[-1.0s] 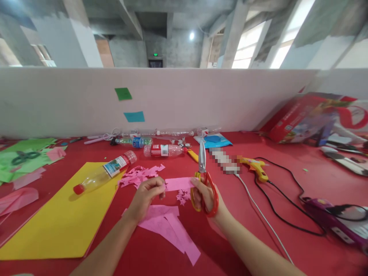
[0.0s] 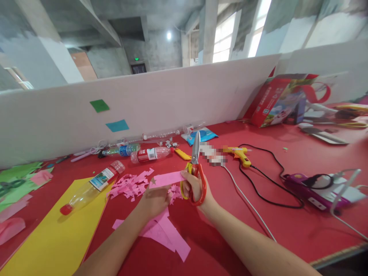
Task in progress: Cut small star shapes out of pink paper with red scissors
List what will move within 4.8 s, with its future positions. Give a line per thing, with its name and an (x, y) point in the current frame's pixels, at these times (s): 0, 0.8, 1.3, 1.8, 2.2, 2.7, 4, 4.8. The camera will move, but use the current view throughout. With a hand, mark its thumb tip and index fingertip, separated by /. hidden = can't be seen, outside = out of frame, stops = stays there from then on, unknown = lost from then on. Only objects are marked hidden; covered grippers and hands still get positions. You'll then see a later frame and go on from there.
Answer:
red-handled scissors: (194, 167) (176, 183) (170, 205) (169, 205) (169, 207) (171, 208) (170, 205) (175, 198)
pink paper strip: (167, 179) (145, 193) (123, 189) (125, 190) (125, 192) (127, 192) (127, 193) (132, 183)
right hand: (180, 171)/(189, 186) (165, 191)/(176, 199) (158, 215)/(178, 213) (156, 215)/(177, 217) (157, 217)/(177, 218) (158, 215)/(175, 221) (158, 214)/(176, 218) (164, 207)/(182, 207)

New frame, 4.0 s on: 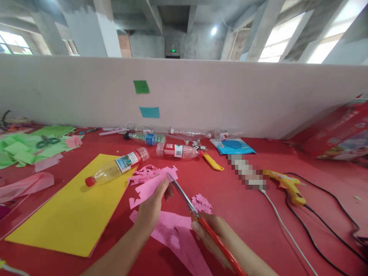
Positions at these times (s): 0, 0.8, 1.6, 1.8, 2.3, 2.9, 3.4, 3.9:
red-handled scissors: (199, 218) (205, 212) (205, 217) (204, 217) (205, 216) (201, 221) (197, 221) hidden
pink paper strip: (152, 186) (161, 178) (163, 180) (163, 181) (164, 190) (164, 195) (167, 195) (168, 195)
left hand: (167, 179)/(171, 195) (161, 170)/(162, 168) (168, 177)/(168, 181) (167, 177)/(167, 182) (167, 178)/(167, 181) (167, 179)/(166, 183) (169, 180)/(167, 191) (169, 180)/(165, 193)
right hand: (185, 224)/(203, 235) (192, 218)/(212, 226) (190, 221)/(209, 235) (190, 220)/(210, 234) (193, 221)/(206, 235) (193, 223)/(200, 243) (185, 224)/(195, 244) unknown

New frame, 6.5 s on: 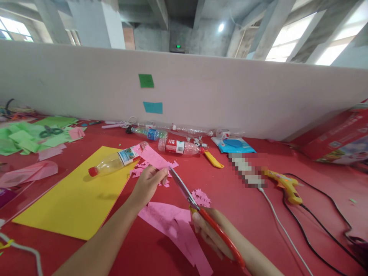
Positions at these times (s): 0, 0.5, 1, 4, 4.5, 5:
pink paper strip: (155, 157) (156, 157) (153, 162) (160, 157) (168, 151) (172, 152)
left hand: (167, 169)/(163, 184) (166, 169)/(161, 183) (167, 169)/(169, 180) (165, 167)/(164, 178) (164, 165)/(165, 172) (165, 167)/(167, 176)

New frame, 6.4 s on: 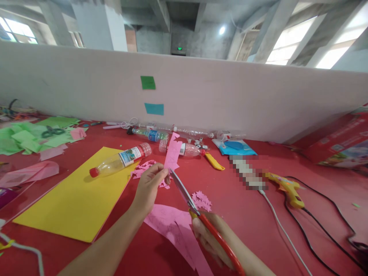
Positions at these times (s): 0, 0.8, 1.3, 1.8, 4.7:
pink paper strip: (173, 153) (165, 155) (165, 155) (166, 154) (186, 172)
right hand: (188, 216)/(199, 235) (191, 215)/(191, 236) (191, 215)/(194, 237) (191, 215)/(197, 236) unknown

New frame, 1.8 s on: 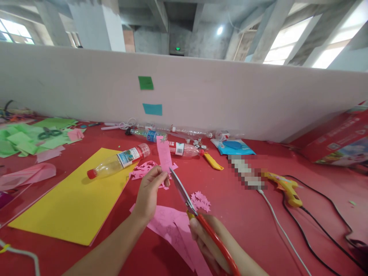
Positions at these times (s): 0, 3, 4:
pink paper strip: (164, 155) (185, 173) (186, 175)

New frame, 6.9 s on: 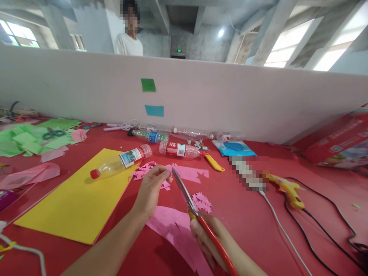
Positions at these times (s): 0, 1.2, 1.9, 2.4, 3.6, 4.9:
pink paper strip: (189, 174) (181, 184) (174, 181) (174, 182) (174, 185) (186, 178)
right hand: (189, 217)/(196, 234) (180, 227)/(195, 235) unknown

